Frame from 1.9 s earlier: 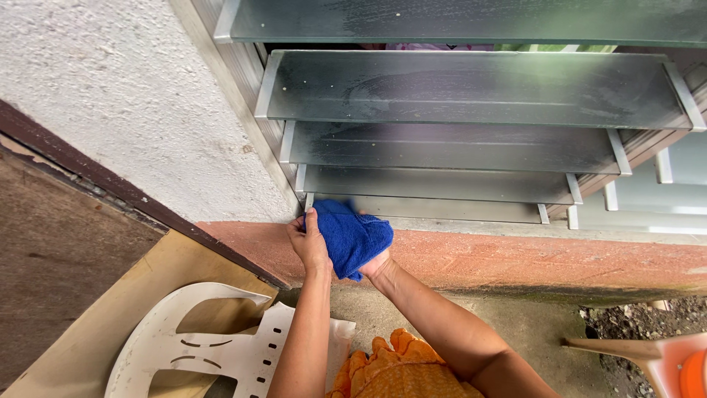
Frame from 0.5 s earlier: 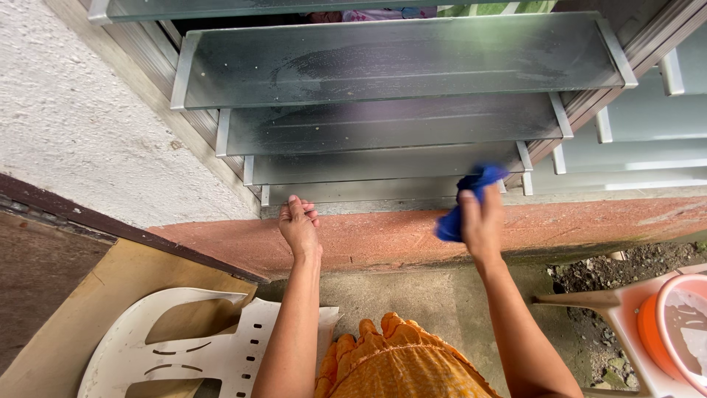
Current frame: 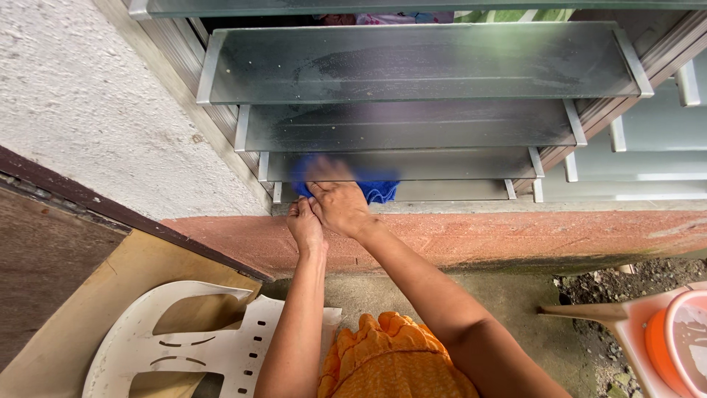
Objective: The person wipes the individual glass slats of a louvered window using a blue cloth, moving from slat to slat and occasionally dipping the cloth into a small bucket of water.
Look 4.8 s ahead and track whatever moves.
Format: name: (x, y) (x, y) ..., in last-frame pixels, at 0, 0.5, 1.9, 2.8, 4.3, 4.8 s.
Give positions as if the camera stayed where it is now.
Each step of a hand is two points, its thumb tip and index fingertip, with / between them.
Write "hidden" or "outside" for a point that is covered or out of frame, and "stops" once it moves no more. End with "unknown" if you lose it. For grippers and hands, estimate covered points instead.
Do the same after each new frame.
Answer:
blue cloth: (351, 182) (421, 191) (354, 181) (330, 177) (324, 188) (325, 187)
left hand: (302, 195)/(313, 200) (308, 195)/(316, 200) (306, 194)/(316, 201) (305, 208)/(301, 196) (313, 219)/(305, 201) (313, 219)/(305, 197)
right hand: (314, 200)/(319, 174) (384, 190)/(388, 187) (321, 190)/(323, 177) (304, 175)/(303, 165) (306, 192)/(290, 189) (312, 191)/(292, 191)

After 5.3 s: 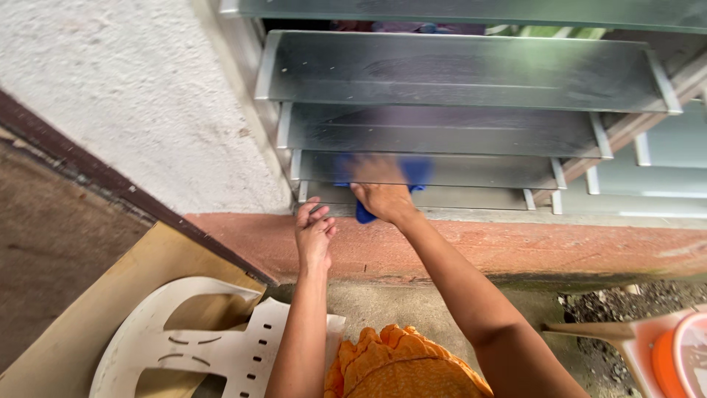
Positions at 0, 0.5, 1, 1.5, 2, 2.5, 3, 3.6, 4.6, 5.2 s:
blue cloth: (382, 180) (491, 194) (451, 195) (468, 205) (434, 231) (423, 188) (413, 98) (448, 120) outside outside
louvered window glass slats: (442, 130) (442, 130) (442, 130) (442, 130) (442, 130) (442, 130) (442, 130) (414, 130) (458, 91) (387, 89)
left hand: (328, 218)/(318, 199) (338, 220)/(326, 203) (374, 220)/(369, 208) (381, 218)/(380, 210) (378, 218)/(377, 212) (378, 195)/(378, 191) (361, 145)/(365, 152) (349, 136)/(350, 132) (346, 145)/(349, 142) (346, 148)/(350, 147)
right hand: (354, 187)/(353, 167) (453, 174)/(462, 161) (417, 211)/(422, 180) (432, 213)/(431, 189) (430, 223)/(423, 206) (426, 177)/(434, 164) (425, 80)/(438, 51) (450, 94)/(460, 76) outside unknown

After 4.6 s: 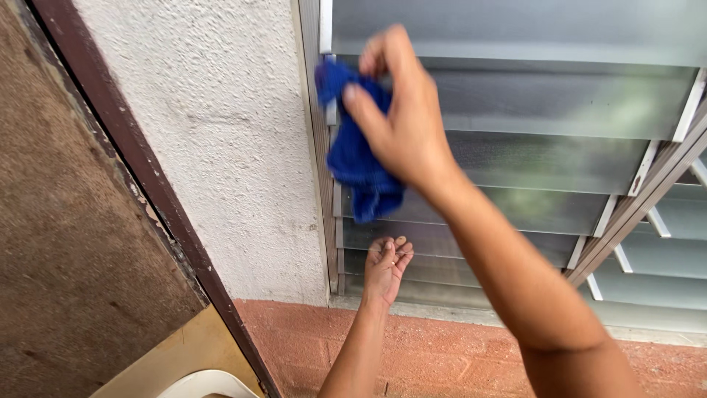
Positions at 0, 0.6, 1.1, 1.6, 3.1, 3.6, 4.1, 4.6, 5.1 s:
blue cloth: (360, 144) (316, 90) (287, 53) (307, 127) (468, 264) (650, 157) outside outside outside
louvered window glass slats: (486, 208) (430, 202) (490, 204) (469, 200) (457, 210) stops
left hand: (391, 242)/(393, 240) (391, 244)/(394, 244) (388, 243)/(391, 242) (394, 241)/(397, 238) (477, 304)/(488, 298) (550, 258)/(555, 239) (654, 197)/(658, 169) (668, 193)/(670, 170) (638, 212)/(642, 186)

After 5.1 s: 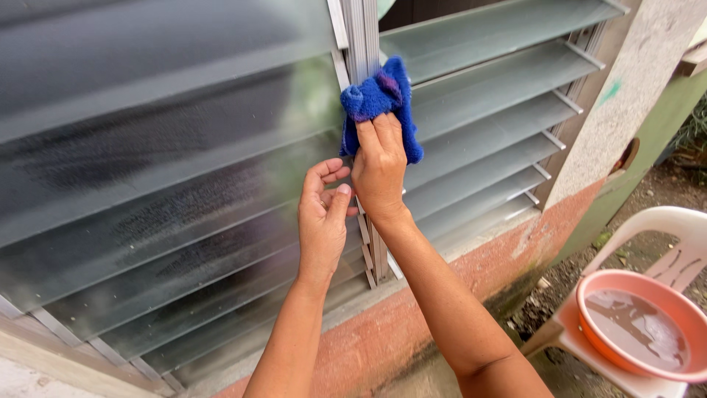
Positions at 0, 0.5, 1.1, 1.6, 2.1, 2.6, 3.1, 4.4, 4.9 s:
blue cloth: (380, 108) (390, 237) (394, 274) (373, 279) (340, 301) (333, 299) (400, 306) (549, 268) (529, 210)
louvered window glass slats: (221, 265) (221, 265) (221, 265) (221, 265) (257, 277) (255, 287) stops
louvered window glass slats: (486, 166) (486, 166) (486, 166) (486, 166) (486, 166) (486, 166) (486, 166) (556, 131) (472, 120)
left hand: (346, 186)/(340, 162) (344, 239)/(341, 223) (336, 260)/(336, 248) (306, 283)/(309, 273) (273, 281)/(298, 284) (263, 286)/(286, 299) (282, 287)/(310, 297) (449, 166)/(462, 174) (405, 190)/(416, 192)
right hand: (364, 136)/(358, 103) (376, 245)/(373, 227) (390, 289)/(383, 281) (391, 271)/(387, 260) (346, 251)/(348, 262) (339, 257)/(346, 270) (383, 265)/(380, 261) (553, 238)/(548, 237) (549, 181)/(546, 175)

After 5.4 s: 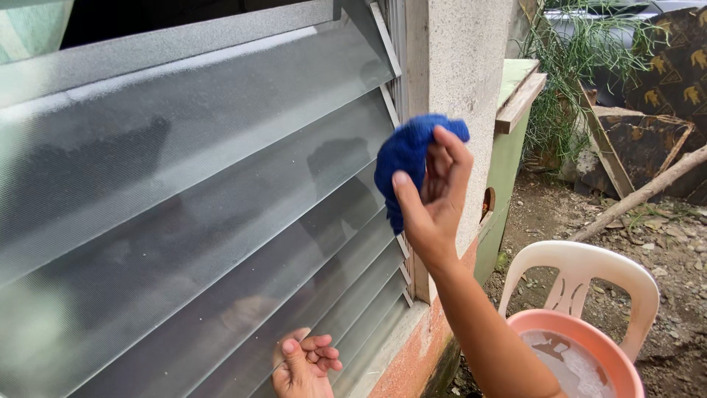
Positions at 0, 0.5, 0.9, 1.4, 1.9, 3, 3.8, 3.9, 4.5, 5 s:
blue cloth: (411, 160) (391, 67) (418, 144) (434, 220) (443, 266) (424, 259) (422, 242) (430, 248) (443, 269) (438, 248)
louvered window glass slats: (265, 293) (270, 301) (279, 309) (305, 292) (335, 270) (353, 254) (363, 236) stops
left hand: (287, 341)/(306, 334) (277, 345)/(300, 337) (316, 331)/(325, 323) (333, 316)/(338, 311) (337, 301)/(343, 294) (334, 282)/(360, 283) (341, 265)/(370, 273) (343, 264)/(373, 272) (418, 256)/(417, 267) (470, 263)/(453, 261)
right hand: (401, 174)/(440, 129) (398, 49)/(407, 22) (420, 162)/(419, 134) (437, 230)/(433, 212) (448, 273)/(441, 256) (410, 213)/(401, 222) (408, 197)/(410, 205) (416, 206)/(413, 214) (432, 245)/(423, 238) (457, 233)/(438, 242)

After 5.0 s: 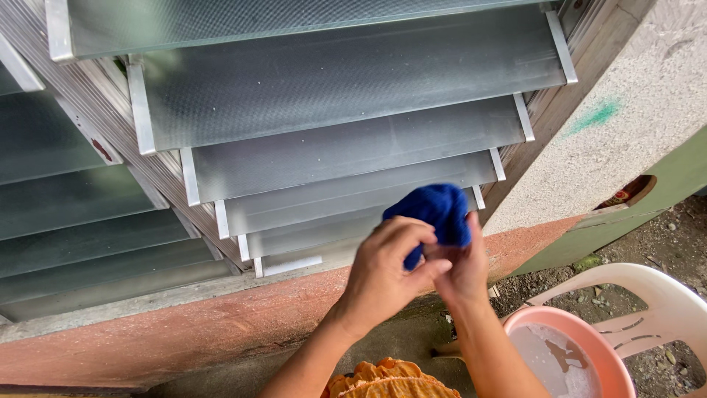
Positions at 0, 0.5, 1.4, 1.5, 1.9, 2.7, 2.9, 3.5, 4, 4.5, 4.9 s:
blue cloth: (431, 218) (409, 159) (403, 148) (377, 150) (465, 136) (442, 186) (346, 217) (323, 184) (320, 201) (288, 242) (280, 244)
louvered window glass slats: (83, 227) (83, 227) (83, 227) (83, 227) (83, 227) (83, 227) (83, 227) (83, 227) (83, 227) outside outside
louvered window glass slats: (356, 148) (344, 147) (343, 150) (343, 150) (352, 144) (366, 177) (367, 179) (358, 143) (351, 148) (342, 157) (342, 157)
left hand: (439, 258)/(425, 243) (297, 172)/(316, 193) (298, 174)/(312, 201) (299, 174)/(313, 201) (306, 169)/(320, 199) (291, 179)/(309, 207) (202, 200)/(217, 205) (164, 207)/(170, 208) (145, 219)/(155, 223) (123, 186)/(149, 205) (122, 179)/(150, 205)
right hand: (475, 218)/(444, 211) (453, 150)/(434, 139) (437, 136)/(418, 119) (417, 131)/(397, 119) (494, 130)/(488, 124) (481, 157)/(467, 156) (376, 181)/(363, 178) (337, 137)/(332, 141) (332, 153)/(325, 151) (287, 207)/(281, 207) (278, 210)/(275, 210)

